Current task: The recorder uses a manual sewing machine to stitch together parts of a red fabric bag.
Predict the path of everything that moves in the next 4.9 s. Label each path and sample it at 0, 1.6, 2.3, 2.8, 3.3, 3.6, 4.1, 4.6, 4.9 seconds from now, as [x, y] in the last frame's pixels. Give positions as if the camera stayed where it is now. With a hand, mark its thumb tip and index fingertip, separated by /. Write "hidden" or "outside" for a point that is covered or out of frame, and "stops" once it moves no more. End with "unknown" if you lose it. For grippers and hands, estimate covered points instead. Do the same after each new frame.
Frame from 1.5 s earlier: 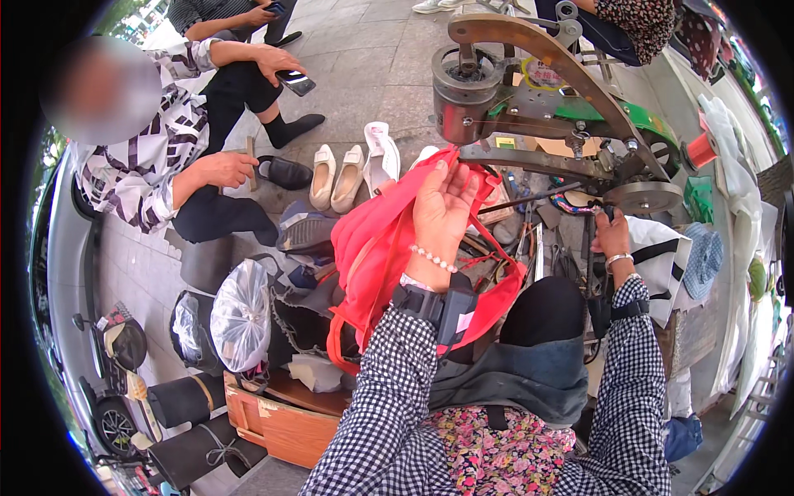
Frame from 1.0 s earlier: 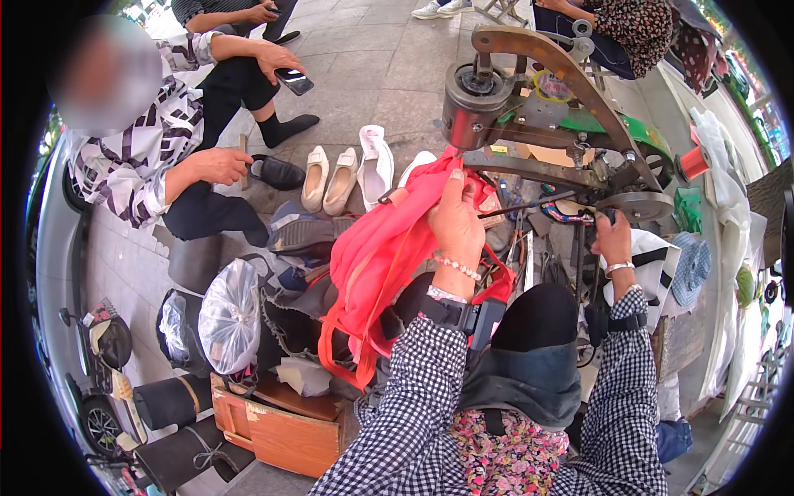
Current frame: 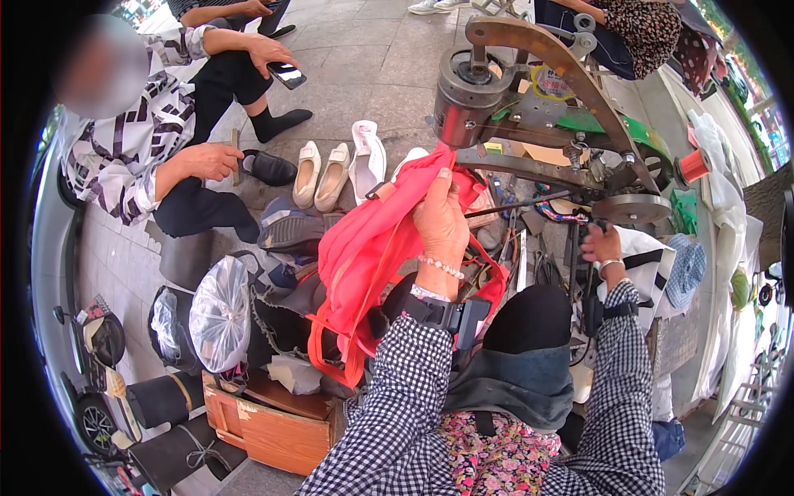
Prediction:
right hand: [596, 227]/[597, 228] [598, 227]/[600, 224] [645, 215]/[647, 216] [646, 214]/[645, 219] [642, 216]/[641, 220] [602, 232]/[604, 231] [600, 228]/[607, 227] [587, 217]/[595, 216] [590, 216]/[597, 213]

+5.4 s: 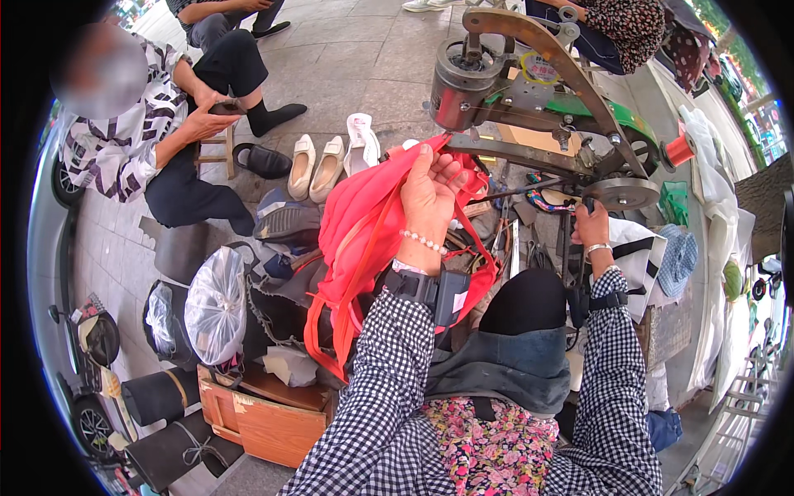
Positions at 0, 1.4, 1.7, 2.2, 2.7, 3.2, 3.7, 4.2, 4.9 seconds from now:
red fabric bag: [372, 223] [378, 226] [445, 201] [453, 196] stops
left hand: [425, 148]/[435, 154] [434, 155]/[438, 153] [413, 148]/[425, 157] [414, 143]/[416, 146] stops
right hand: [579, 205]/[582, 208] [602, 200]/[589, 198] [561, 278]/[558, 277] [494, 284]/[495, 271] [505, 288]/[508, 285] [513, 306]/[514, 302] [506, 304]/[505, 301] [509, 299]/[511, 294] [487, 277]/[486, 274]

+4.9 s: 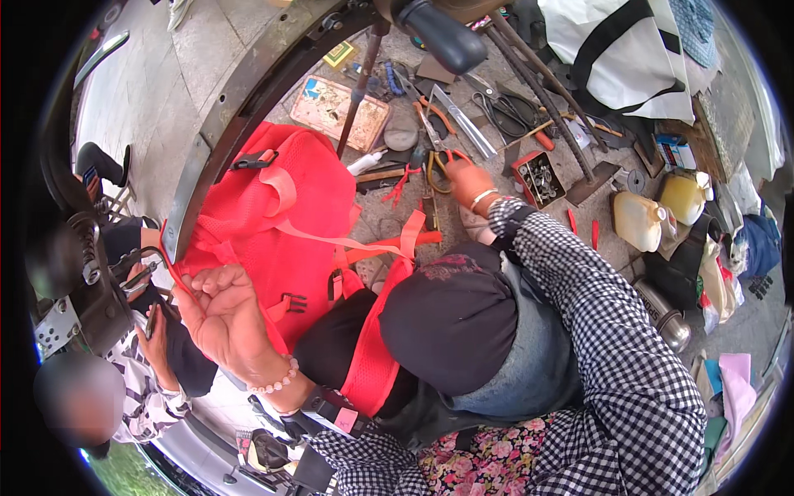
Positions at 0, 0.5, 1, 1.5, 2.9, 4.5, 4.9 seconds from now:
red fabric bag: [279, 223] [282, 223] [237, 318] [201, 377] [234, 321] [182, 405] [182, 405]
metal tweezers: hidden hidden [372, 271] [241, 354] [196, 276] [242, 293] [394, 150]
left hand: [174, 293]/[185, 285] [177, 282]/[189, 278] [215, 266]/[227, 249] [235, 413]/[228, 382] [207, 309]/[194, 289] [261, 335]/[242, 324] [210, 294]/[198, 294]
right hand: [454, 179]/[452, 176] [489, 187]/[485, 178] [386, 294]/[372, 259] [254, 350]/[248, 348] [207, 264]/[204, 244] [273, 306]/[269, 295] [399, 136]/[400, 148]

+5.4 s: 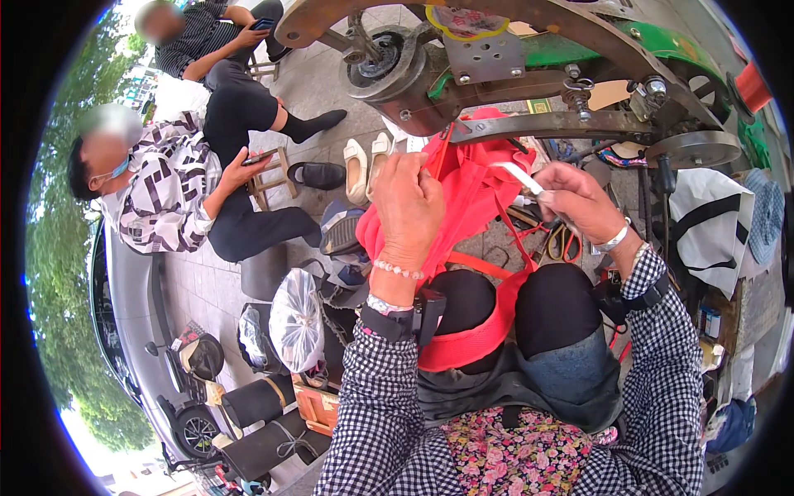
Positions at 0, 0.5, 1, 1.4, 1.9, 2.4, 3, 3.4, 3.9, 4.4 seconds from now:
red fabric bag: [453, 198] [443, 206] [439, 207] [439, 211] [443, 213] [445, 214] [449, 211] [448, 209] [450, 212] [454, 211]
metal tweezers: [521, 177] [474, 173] [469, 163] [463, 165] [462, 169] [462, 168] [463, 167] [464, 160] [458, 161] [457, 166]
left hand: [426, 173]/[424, 160] [438, 167]/[435, 154] [439, 165]/[438, 149] [439, 167]/[436, 151] [440, 166]/[435, 151] [437, 166]/[433, 150] [441, 160]/[440, 151] [440, 160]/[441, 153] [442, 163]/[440, 154] [438, 166]/[434, 153]
right hand: [548, 193]/[542, 188] [484, 196]/[481, 178] [478, 184]/[488, 191] [472, 187]/[484, 195] [470, 192]/[482, 196] [469, 190]/[482, 197] [471, 189]/[482, 196] [472, 183]/[483, 191] [466, 184]/[478, 193] [461, 192]/[472, 198]

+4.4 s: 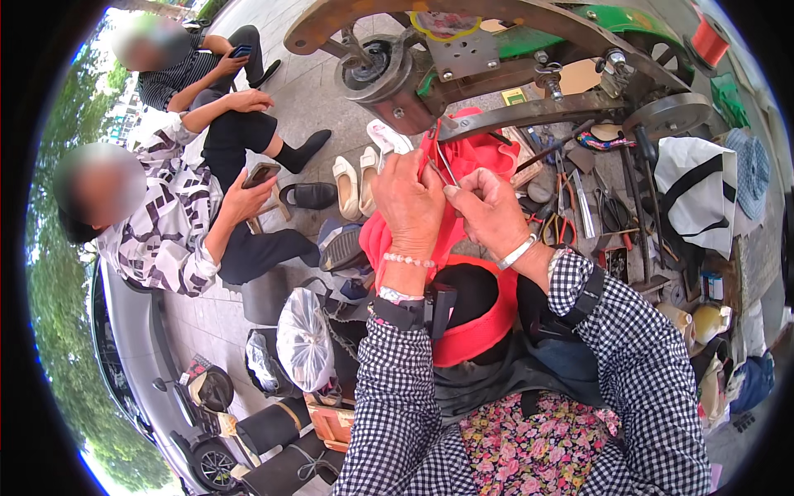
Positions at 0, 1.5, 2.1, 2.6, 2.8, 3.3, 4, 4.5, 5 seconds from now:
red fabric bag: [447, 205] [444, 209] [447, 198] [439, 212] [438, 212] [437, 212] [436, 213] stops
left hand: [426, 169]/[422, 157] [420, 167]/[422, 156] [424, 166]/[426, 161] [422, 163]/[427, 159] [425, 162]/[427, 159] [428, 162]/[428, 163] [425, 171]/[431, 159] [426, 183]/[427, 170] [425, 186]/[426, 175]
right hand: [451, 189]/[462, 195] [454, 190]/[467, 197] [594, 231]/[595, 227] [441, 160]/[440, 160] [440, 154]/[437, 154] [444, 161]/[441, 156] [441, 175]/[438, 153] stops

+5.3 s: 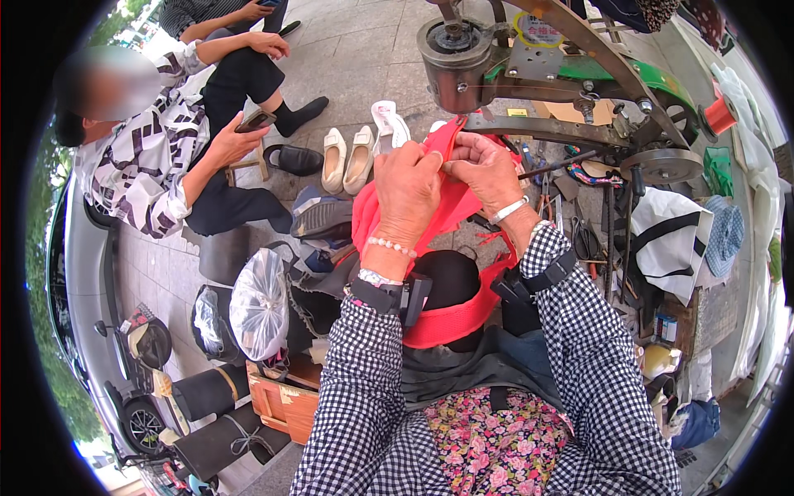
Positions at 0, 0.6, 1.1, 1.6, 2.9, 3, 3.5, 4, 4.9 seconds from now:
red fabric bag: [434, 202] [434, 201] [399, 225] [395, 219] [402, 224] stops
left hand: [431, 168]/[438, 159] [429, 196]/[440, 175] [426, 161]/[454, 162] [436, 152]/[447, 156] [454, 154]/[440, 141] [452, 154]/[446, 144] [458, 150]/[453, 144] stops
right hand: [447, 165]/[449, 140] [445, 152]/[448, 143] [447, 155]/[454, 144] [450, 156]/[460, 151] [634, 181]/[647, 176] [644, 177]/[661, 170] [696, 181]/[704, 177] [649, 185]/[651, 180] [648, 196]/[653, 196]

